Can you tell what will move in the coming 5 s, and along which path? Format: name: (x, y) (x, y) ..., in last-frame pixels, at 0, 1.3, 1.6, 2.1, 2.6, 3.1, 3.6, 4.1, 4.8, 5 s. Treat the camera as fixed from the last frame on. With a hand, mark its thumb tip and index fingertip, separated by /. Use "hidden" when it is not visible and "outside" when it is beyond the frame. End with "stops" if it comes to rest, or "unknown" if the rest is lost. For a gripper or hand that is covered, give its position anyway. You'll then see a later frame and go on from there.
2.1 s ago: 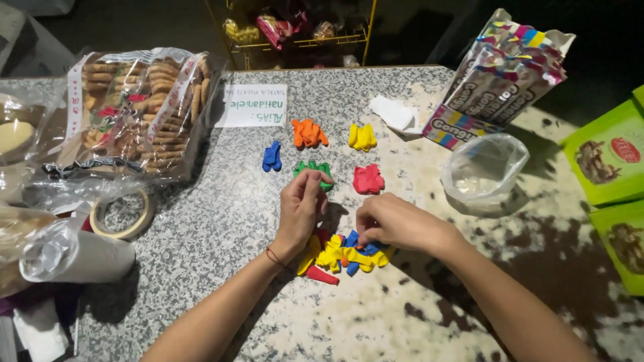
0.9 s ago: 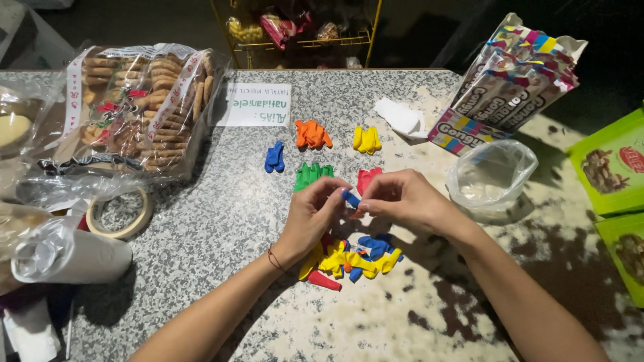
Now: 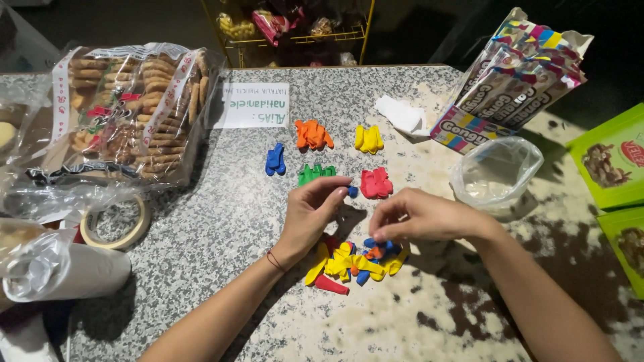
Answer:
blue balloon: (352, 191) (346, 193) (356, 197) (355, 197) (360, 195) (370, 193) (386, 186) (292, 140) (273, 161) (272, 158)
left hand: (346, 190)/(351, 177) (360, 202)/(354, 225) (348, 199)/(343, 227) (365, 215)/(355, 235) (365, 215)/(360, 218) (363, 212)/(354, 231) (364, 218)/(357, 239) (368, 221)/(356, 234) (358, 210)/(349, 233) (349, 198)/(346, 228)
right hand: (373, 239)/(369, 240) (353, 199)/(349, 197) (362, 180)/(359, 182) (355, 208)/(353, 201) (354, 204)/(352, 189) (387, 173)/(379, 172) (423, 171)/(419, 145) (285, 154)/(280, 125) (270, 150)/(260, 129) (325, 160)/(319, 143)

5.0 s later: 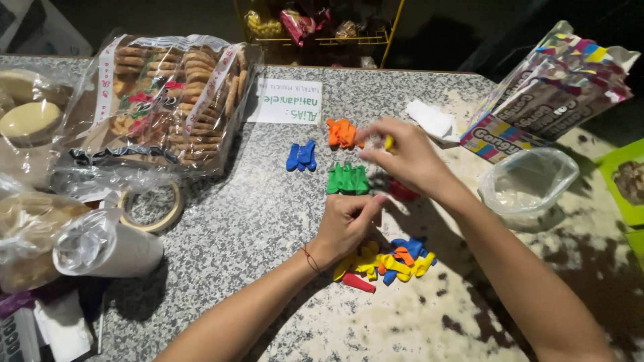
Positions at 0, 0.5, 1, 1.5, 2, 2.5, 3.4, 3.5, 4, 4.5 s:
blue balloon: (415, 246) (415, 246) (416, 246) (395, 212) (395, 203) (381, 186) (376, 190) (376, 191) (374, 193) (388, 189)
left hand: (384, 196)/(379, 226) (386, 198)/(380, 226) (386, 199)/(380, 228) (401, 218)/(405, 205) (393, 206)/(394, 204) (379, 190)/(381, 186) (396, 195)/(388, 219) (392, 197)/(383, 222) (384, 201)/(373, 225) (392, 208)/(383, 225)
right hand: (361, 158)/(356, 141) (422, 252)/(427, 248) (425, 256)/(430, 246) (405, 214)/(402, 209) (398, 197)/(394, 182) (371, 211)/(373, 195) (384, 193)/(379, 187) (386, 195)/(381, 191) (384, 194)/(377, 200) (388, 196)/(387, 188)

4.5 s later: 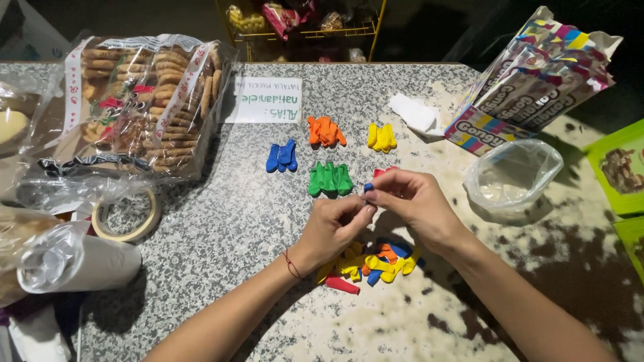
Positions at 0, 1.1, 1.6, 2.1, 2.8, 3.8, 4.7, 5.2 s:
blue balloon: (368, 189) (399, 184) (370, 203) (297, 154) (291, 161) stops
blue balloon: (397, 249) (397, 249) (397, 249) (397, 249) (397, 249) (394, 249) (365, 196) (368, 203)
left hand: (372, 209)/(365, 226) (379, 216)/(376, 227) (371, 209)/(372, 218) (383, 229)/(371, 231) (366, 203)/(364, 220) (356, 198)/(363, 214) (362, 199)/(364, 206) (365, 197)/(363, 208)
right hand: (367, 197)/(367, 188) (431, 149)/(443, 134) (365, 197)/(383, 195) (291, 155)/(295, 135) (307, 148)/(307, 130) (387, 255)/(392, 250) (363, 208)/(356, 180) (362, 197)/(357, 177)

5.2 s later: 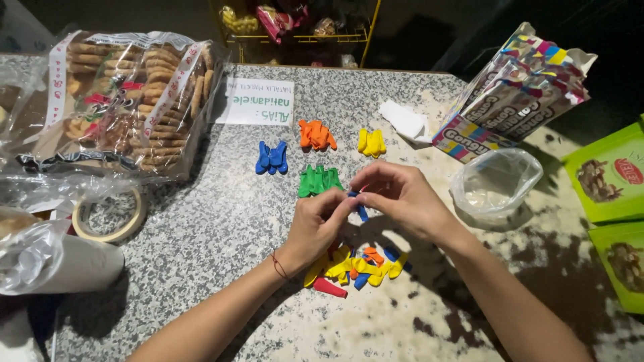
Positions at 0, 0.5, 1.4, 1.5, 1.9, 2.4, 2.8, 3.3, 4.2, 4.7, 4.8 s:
blue balloon: (359, 206) (350, 197) (341, 196) (340, 194) (339, 206) (360, 182) (354, 170) (271, 167) (273, 161) stops
blue balloon: (395, 257) (395, 257) (395, 257) (395, 257) (395, 257) (395, 257) (395, 257) (395, 257) (390, 255) (377, 247) (372, 235)
left hand: (356, 200)/(354, 211) (342, 197)/(347, 210) (340, 195)/(338, 220) (337, 194)/(342, 214) (359, 202)/(346, 221) (329, 184)/(329, 217) (343, 190)/(343, 215) (334, 186)/(334, 217) (331, 176)/(334, 211) (340, 184)/(343, 212) (340, 189)/(349, 201)
right hand: (354, 200)/(349, 180) (345, 197)/(341, 192) (335, 214)/(331, 200) (348, 202)/(342, 196) (353, 209)/(347, 205) (392, 172)/(392, 163) (358, 169)/(354, 165) (270, 167)/(269, 165) (390, 255)/(393, 246) (380, 250)/(386, 248) (376, 244)/(377, 238)

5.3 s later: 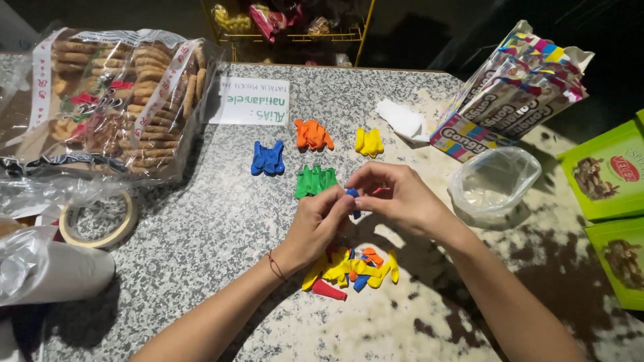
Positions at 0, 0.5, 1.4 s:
blue balloon: (353, 199) (340, 183) (347, 184)
left hand: (351, 196)/(350, 216) (336, 187)/(343, 204) (337, 195)/(331, 221)
right hand: (350, 205)/(345, 184) (337, 192)/(335, 185) (349, 174)/(347, 176)

